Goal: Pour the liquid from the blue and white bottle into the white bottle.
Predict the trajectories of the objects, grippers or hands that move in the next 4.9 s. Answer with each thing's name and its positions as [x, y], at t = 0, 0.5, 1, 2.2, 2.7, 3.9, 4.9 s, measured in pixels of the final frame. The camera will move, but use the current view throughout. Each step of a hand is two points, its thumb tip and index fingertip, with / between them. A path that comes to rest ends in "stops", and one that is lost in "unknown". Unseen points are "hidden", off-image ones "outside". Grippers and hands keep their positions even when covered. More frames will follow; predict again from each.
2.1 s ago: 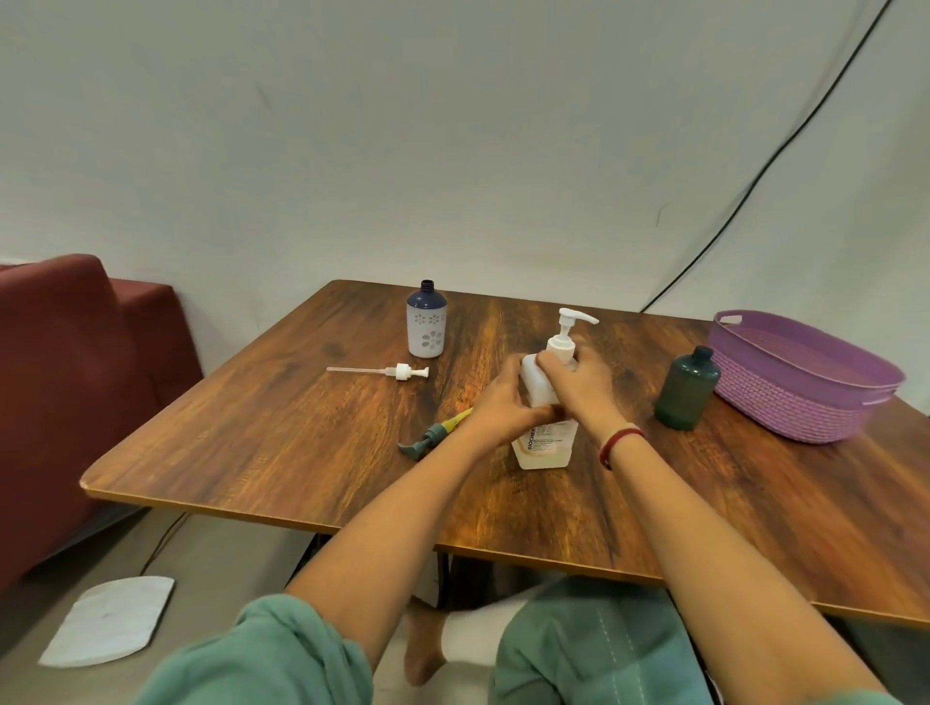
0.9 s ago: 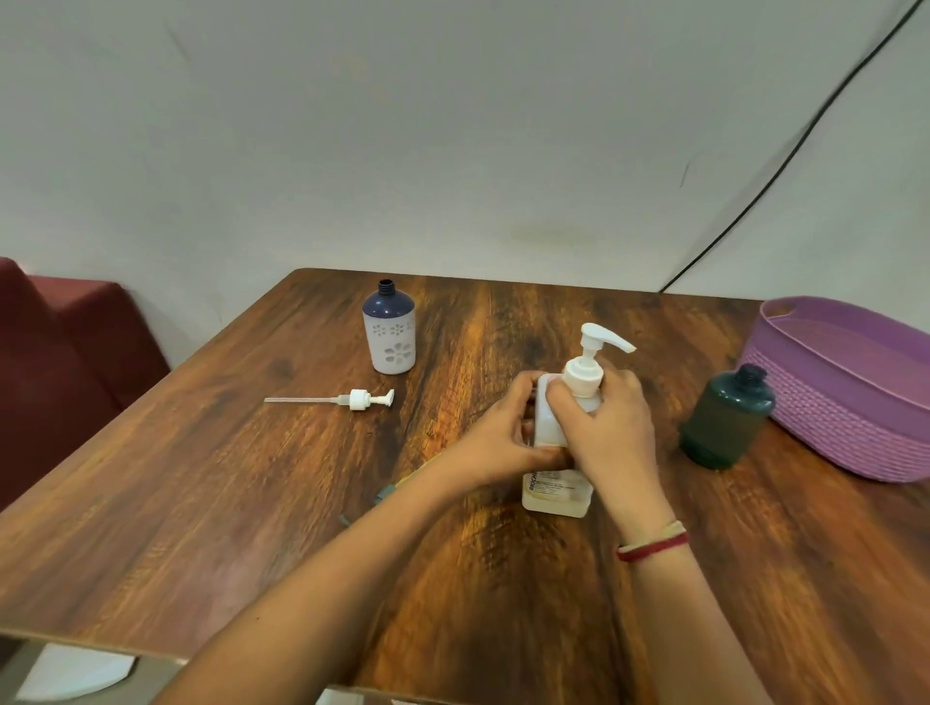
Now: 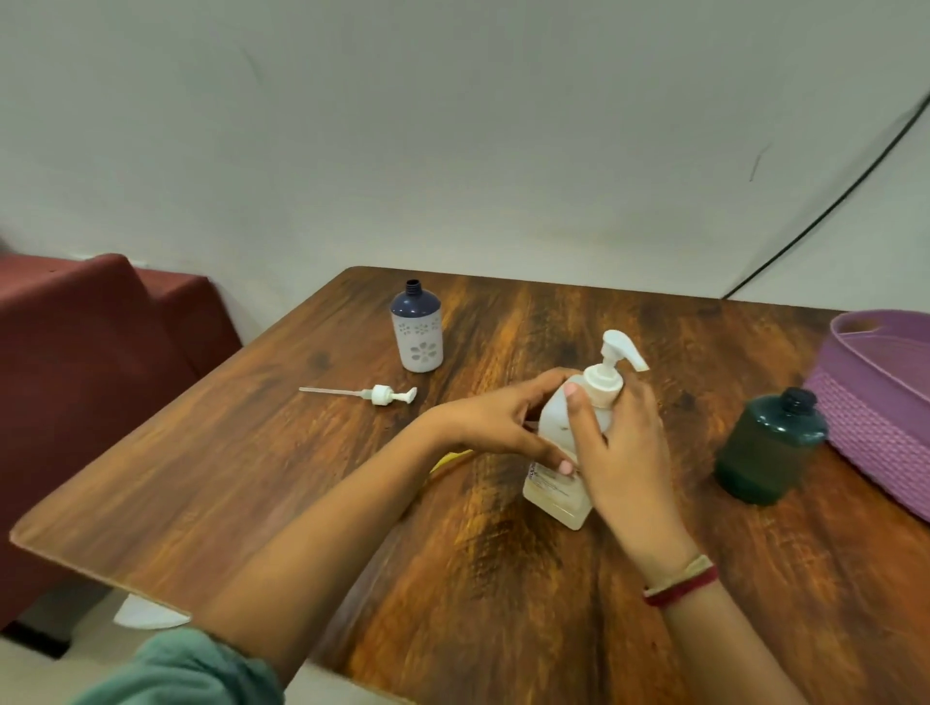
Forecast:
white translucent pump bottle: [573, 451] [559, 447] [555, 444] [631, 494] [606, 493] [582, 485] [565, 490]
blue and white floral bottle: [417, 330] [417, 330] [422, 330] [495, 480] [494, 482] [492, 477] [485, 438]
left hand: [559, 463]/[592, 383] [485, 349]/[476, 286] [447, 319]/[404, 288] [531, 501]/[499, 409] [533, 498]/[495, 409] [530, 501]/[483, 416] [544, 478]/[484, 368]
right hand: [574, 385]/[593, 359] [557, 380]/[583, 362] [557, 379]/[583, 363] [638, 413]/[653, 404] [604, 437]/[610, 408] [605, 305]/[570, 393] [554, 321]/[549, 385]

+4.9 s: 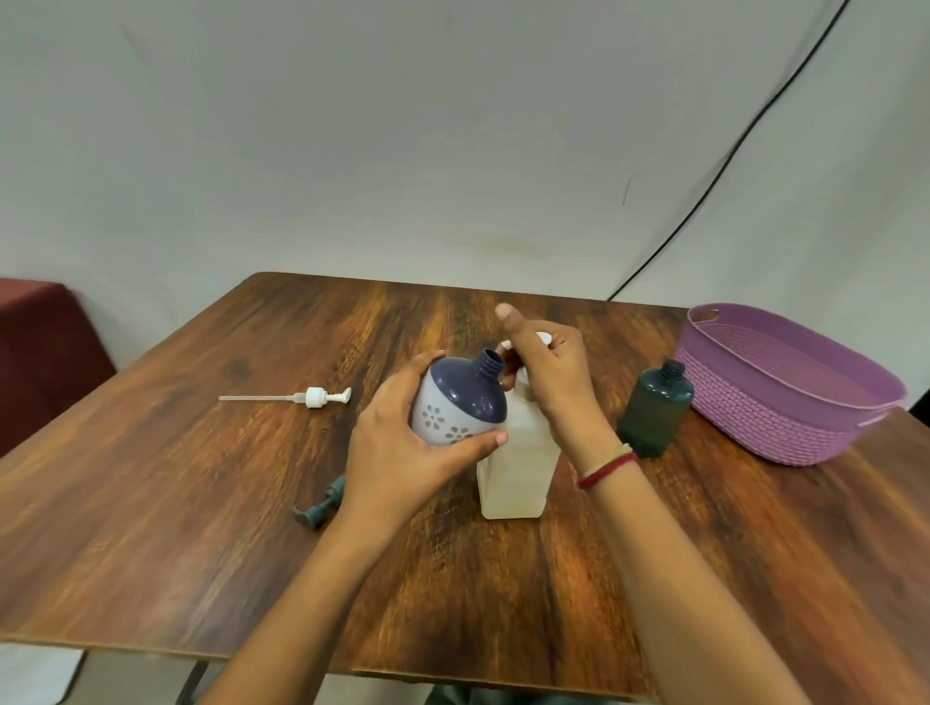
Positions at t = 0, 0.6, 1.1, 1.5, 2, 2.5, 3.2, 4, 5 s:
blue and white floral bottle: [448, 411] [456, 393] [458, 389] [455, 394] [453, 388] [458, 381] [455, 389] [453, 396] [452, 385]
left hand: [506, 435]/[441, 351] [510, 421]/[452, 327] [511, 418]/[456, 324] [512, 424]/[463, 332] [510, 420]/[468, 326] [516, 410]/[471, 316] [513, 417]/[468, 327] [507, 419]/[478, 328] [507, 404]/[482, 320]
right hand: [501, 306]/[500, 360] [493, 318]/[477, 339] [481, 315]/[482, 345] [500, 326]/[477, 343] [494, 321]/[475, 335] [480, 320]/[476, 338] [497, 329]/[478, 343] [500, 325]/[484, 342] [494, 320]/[476, 322]

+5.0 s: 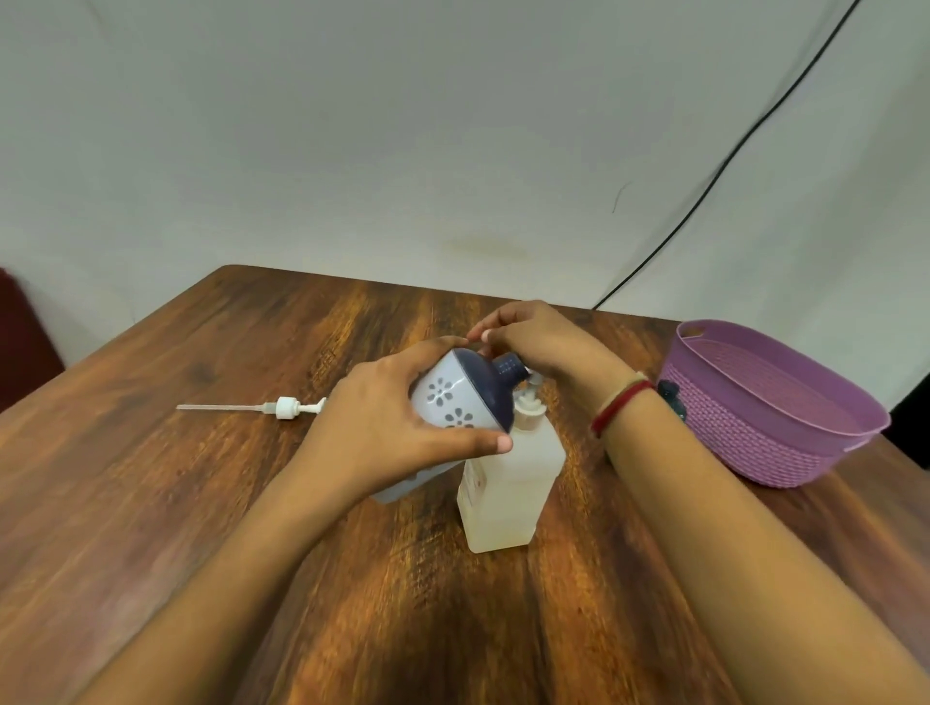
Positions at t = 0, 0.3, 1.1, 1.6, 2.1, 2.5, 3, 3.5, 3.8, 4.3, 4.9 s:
right hand: [488, 336]/[469, 338] [492, 341]/[469, 342] [494, 354]/[472, 350] [486, 346]/[473, 356] [496, 347]/[459, 351] [494, 352]/[458, 348] [490, 340]/[459, 352] [480, 338]/[457, 357] [487, 351]/[465, 365] [481, 336]/[456, 358] [486, 350]/[457, 361]

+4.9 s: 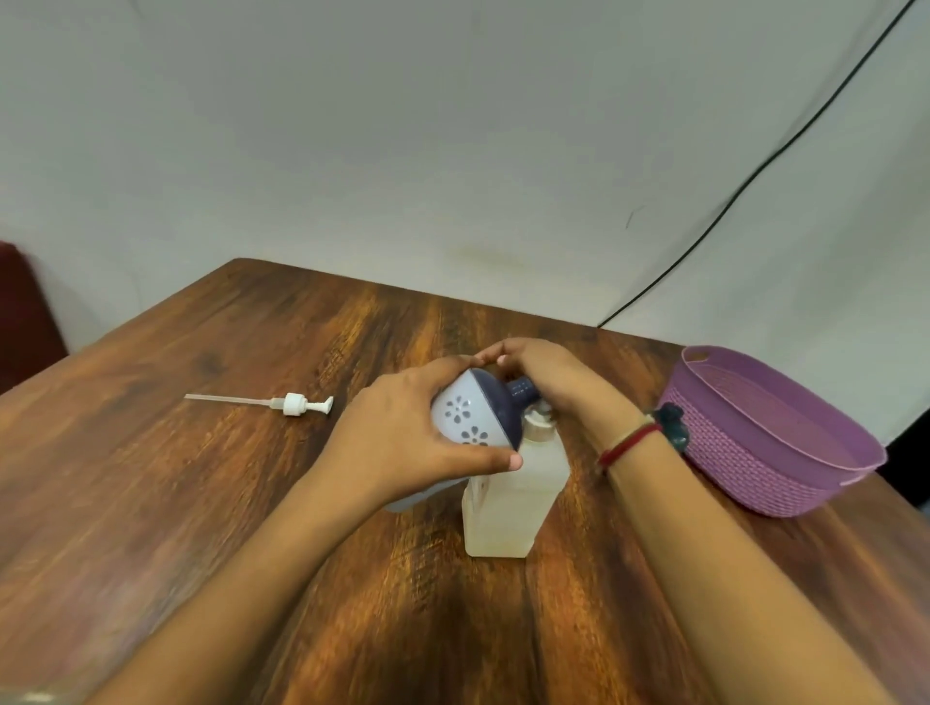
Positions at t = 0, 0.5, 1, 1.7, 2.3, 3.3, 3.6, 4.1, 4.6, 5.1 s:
left hand: [525, 457]/[492, 366] [521, 448]/[489, 356] [524, 445]/[488, 356] [525, 453]/[491, 359] [525, 441]/[491, 352] [522, 442]/[487, 343] [524, 443]/[489, 347] [528, 440]/[493, 344] [526, 446]/[488, 356] [526, 450]/[491, 360]
right hand: [500, 360]/[471, 369] [498, 348]/[471, 357] [490, 349]/[479, 369] [490, 345]/[480, 377] [482, 339]/[481, 365] [485, 344]/[482, 370] [489, 339]/[478, 365] [476, 328]/[477, 365] [488, 329]/[475, 362] [494, 342]/[481, 361]

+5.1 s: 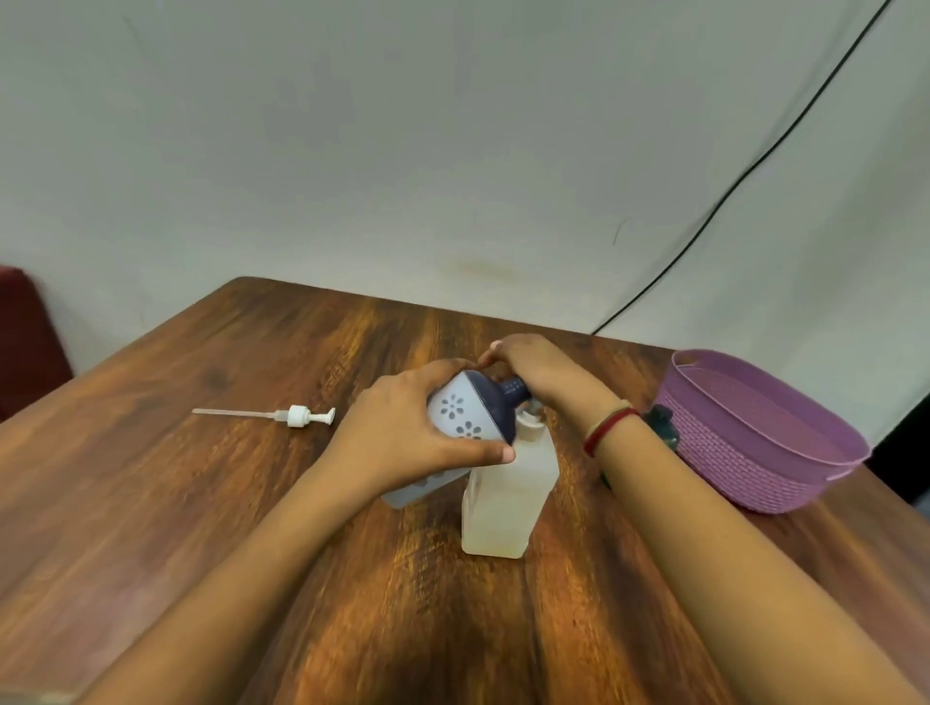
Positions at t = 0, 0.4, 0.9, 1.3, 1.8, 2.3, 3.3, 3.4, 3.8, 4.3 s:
right hand: [487, 353]/[476, 370] [485, 365]/[476, 382] [484, 335]/[471, 376] [496, 351]/[474, 360] [489, 345]/[469, 358] [477, 357]/[471, 376] [479, 375]/[468, 388] [477, 365]/[473, 389] [466, 351]/[467, 387] [467, 348]/[462, 383]

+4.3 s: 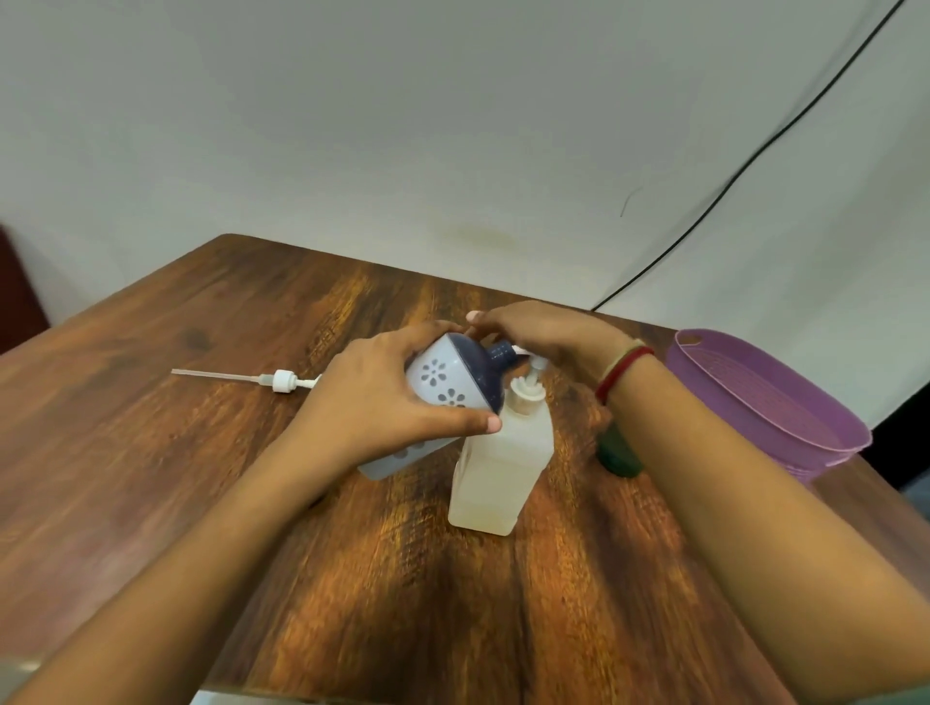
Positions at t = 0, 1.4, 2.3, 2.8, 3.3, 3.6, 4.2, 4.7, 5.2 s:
left hand: [500, 421]/[474, 326] [503, 428]/[479, 335] [507, 417]/[484, 342] [503, 407]/[478, 351] [500, 419]/[477, 360] [504, 409]/[481, 347] [504, 423]/[477, 368] [507, 419]/[481, 351] [511, 424]/[483, 320]

